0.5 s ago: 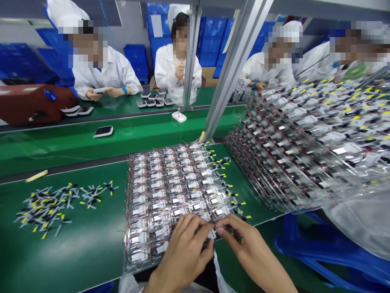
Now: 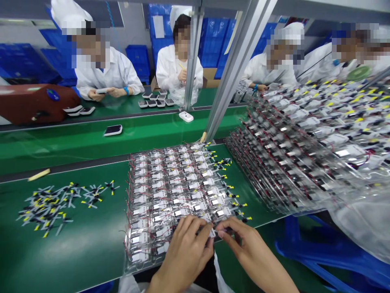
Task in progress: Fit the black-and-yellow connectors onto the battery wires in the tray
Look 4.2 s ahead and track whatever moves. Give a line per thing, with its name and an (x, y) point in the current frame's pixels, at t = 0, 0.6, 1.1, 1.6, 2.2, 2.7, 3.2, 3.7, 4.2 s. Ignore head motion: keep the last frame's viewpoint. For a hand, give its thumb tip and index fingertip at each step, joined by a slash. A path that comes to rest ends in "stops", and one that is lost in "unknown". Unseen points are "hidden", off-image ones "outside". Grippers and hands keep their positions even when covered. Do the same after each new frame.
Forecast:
black-and-yellow connector: (215, 227) (215, 227) (215, 228) (214, 228) (215, 227) (214, 228) (214, 228) (236, 223) (234, 224)
left hand: (208, 238)/(215, 227) (208, 239)/(216, 227) (209, 239)/(217, 230) (209, 239)/(217, 228) (208, 239)/(216, 230) (207, 239)/(217, 228) (206, 237)/(215, 226) (207, 237)/(215, 239) (205, 249)/(214, 236)
right hand: (219, 229)/(216, 235) (219, 228)/(216, 233) (219, 228)/(215, 233) (218, 228)/(216, 234) (218, 230)/(214, 233) (218, 231)/(216, 238) (219, 231)/(212, 231) (248, 226)/(248, 219) (244, 222)/(244, 219)

